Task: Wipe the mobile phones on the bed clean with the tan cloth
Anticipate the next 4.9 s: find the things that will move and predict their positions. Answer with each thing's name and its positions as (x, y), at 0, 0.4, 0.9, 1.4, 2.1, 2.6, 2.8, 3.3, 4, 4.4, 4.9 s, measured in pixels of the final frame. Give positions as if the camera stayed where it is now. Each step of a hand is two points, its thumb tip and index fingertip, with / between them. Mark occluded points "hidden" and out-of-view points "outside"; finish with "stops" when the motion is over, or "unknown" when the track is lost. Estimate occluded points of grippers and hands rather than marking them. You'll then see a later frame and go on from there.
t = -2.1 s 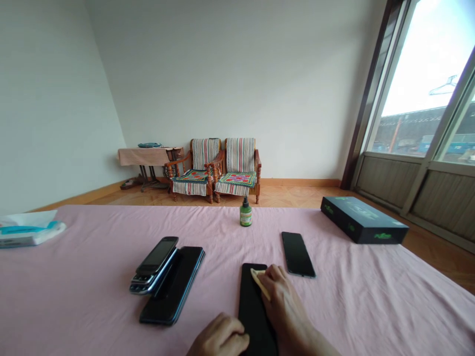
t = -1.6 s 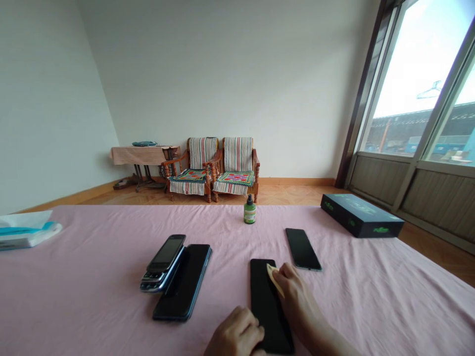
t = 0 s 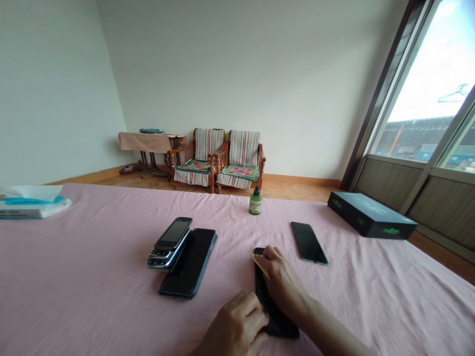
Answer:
tan cloth: (258, 260) (258, 268) (256, 280) (265, 254) (267, 255) (259, 255) (269, 252) (281, 302) (280, 260) (283, 318) (265, 296)
left hand: (261, 334)/(271, 332) (262, 333)/(273, 333) (262, 336)/(273, 338) (268, 331)/(274, 334) (264, 334)/(269, 338) (264, 334)/(271, 336) (264, 335)/(273, 334) (264, 336)/(278, 334) (262, 339)/(268, 320) stops
right hand: (265, 264)/(257, 272) (266, 269)/(256, 278) (265, 280)/(253, 289) (274, 258)/(264, 261) (275, 259)/(266, 264) (269, 259)/(259, 264) (276, 257)/(266, 261) (297, 314)/(276, 315) (287, 266)/(273, 268) (291, 319)/(273, 323) (276, 302)/(265, 312)

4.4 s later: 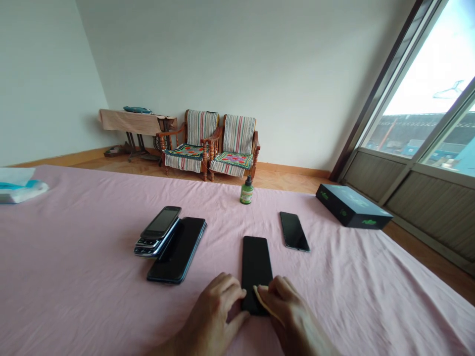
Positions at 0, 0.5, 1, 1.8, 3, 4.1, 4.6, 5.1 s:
tan cloth: (263, 300) (248, 281) (246, 272) (270, 306) (277, 304) (253, 247) (247, 254) (242, 265)
left hand: (241, 315)/(251, 302) (239, 317)/(248, 302) (235, 312)/(240, 266) (243, 323)/(253, 275) (246, 335)/(255, 275) (241, 315)/(254, 289) (240, 318)/(250, 293) (246, 313)/(252, 290)
right hand: (270, 300)/(254, 304) (258, 286)/(247, 295) (257, 273)/(243, 283) (278, 317)/(267, 321) (286, 327)/(278, 343) (262, 253)/(246, 252) (258, 265)/(241, 262) (255, 274)/(242, 276)

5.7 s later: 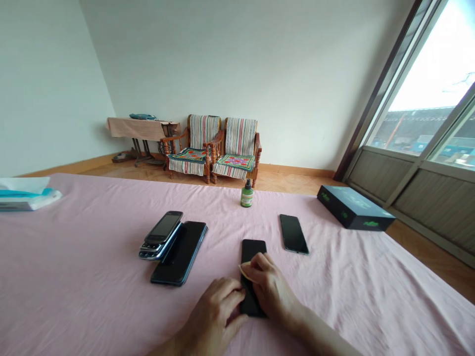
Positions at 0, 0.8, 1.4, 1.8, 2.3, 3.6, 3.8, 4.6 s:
tan cloth: (245, 270) (243, 279) (256, 239) (275, 257) (273, 272) (246, 231) (240, 259) (245, 242)
dark smartphone with teal back: (254, 278) (254, 271) (257, 277) (258, 277) (256, 276) (239, 268) (232, 260) (239, 265)
left hand: (240, 318)/(253, 297) (235, 313)/(247, 308) (238, 313)/(250, 304) (238, 316)/(251, 301) (241, 317)/(252, 288) (231, 303)/(248, 274) (229, 293)/(242, 279) (228, 303)/(243, 274)
right hand: (258, 277)/(245, 283) (255, 292)/(240, 298) (262, 244)/(253, 246) (277, 259)/(274, 269) (270, 259)/(267, 268) (251, 240)/(238, 231) (246, 261)/(233, 263) (251, 249)/(239, 245)

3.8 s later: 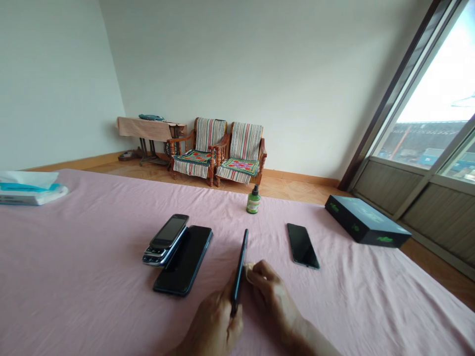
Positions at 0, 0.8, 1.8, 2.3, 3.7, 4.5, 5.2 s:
tan cloth: (249, 270) (255, 252) (257, 248) (257, 248) (256, 237) (245, 287) (258, 243)
dark smartphone with teal back: (240, 271) (246, 277) (248, 277) (246, 277) (247, 278) (249, 271) (244, 274)
left hand: (236, 307)/(250, 292) (235, 319)/(251, 287) (233, 318)/(252, 288) (232, 312)/(248, 302) (234, 318)/(252, 281) (247, 310)/(258, 296) (237, 305)/(249, 281)
right hand: (255, 273)/(241, 274) (261, 260)/(249, 255) (266, 256)/(254, 256) (265, 258)/(253, 257) (262, 240)/(250, 233) (252, 312)/(233, 291) (260, 239)/(250, 239)

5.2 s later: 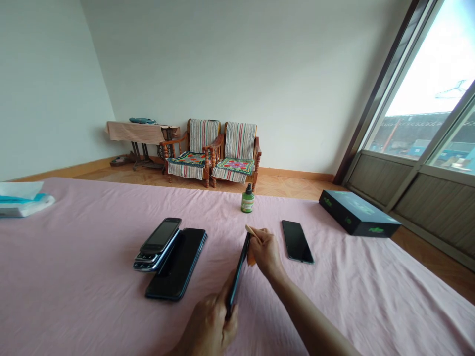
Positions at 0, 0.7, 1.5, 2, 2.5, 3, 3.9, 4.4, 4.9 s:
tan cloth: (252, 242) (260, 249) (253, 252) (257, 280) (261, 260) (269, 257) (243, 246) (240, 244) (254, 247)
dark smartphone with teal back: (238, 274) (247, 278) (245, 282) (244, 283) (230, 268) (237, 280) (242, 282) stops
left hand: (232, 306)/(243, 281) (237, 322)/(248, 276) (239, 323)/(242, 276) (239, 320)/(242, 275) (225, 301)/(226, 259) (233, 304)/(230, 264) (230, 322)/(240, 283) (236, 322)/(242, 283) (239, 322)/(244, 279)
right hand: (253, 238)/(244, 239) (260, 244)/(255, 252) (257, 252)/(249, 257) (262, 269)/(253, 273) (264, 250)/(258, 249) (275, 248)/(269, 246) (252, 250)/(241, 251) (249, 248)/(238, 250) (262, 253)/(251, 254)

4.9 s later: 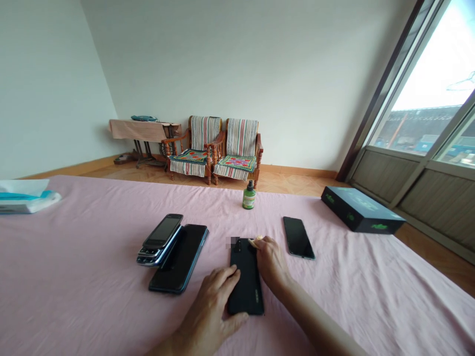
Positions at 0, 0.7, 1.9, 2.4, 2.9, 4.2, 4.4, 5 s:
tan cloth: (255, 243) (253, 275) (249, 257) (249, 256) (248, 256) (236, 252) (242, 253) (235, 251)
left hand: (239, 315)/(245, 274) (237, 313)/(245, 275) (238, 294)/(236, 257) (235, 295)/(234, 260) (234, 295)/(234, 260) (240, 308)/(237, 264) stops
right hand: (263, 248)/(252, 250) (267, 287)/(251, 291) (258, 266)/(244, 266) (257, 265)/(244, 265) (257, 265)/(244, 264) (246, 260)/(233, 263) (252, 260)/(239, 264) (246, 258)/(232, 263)

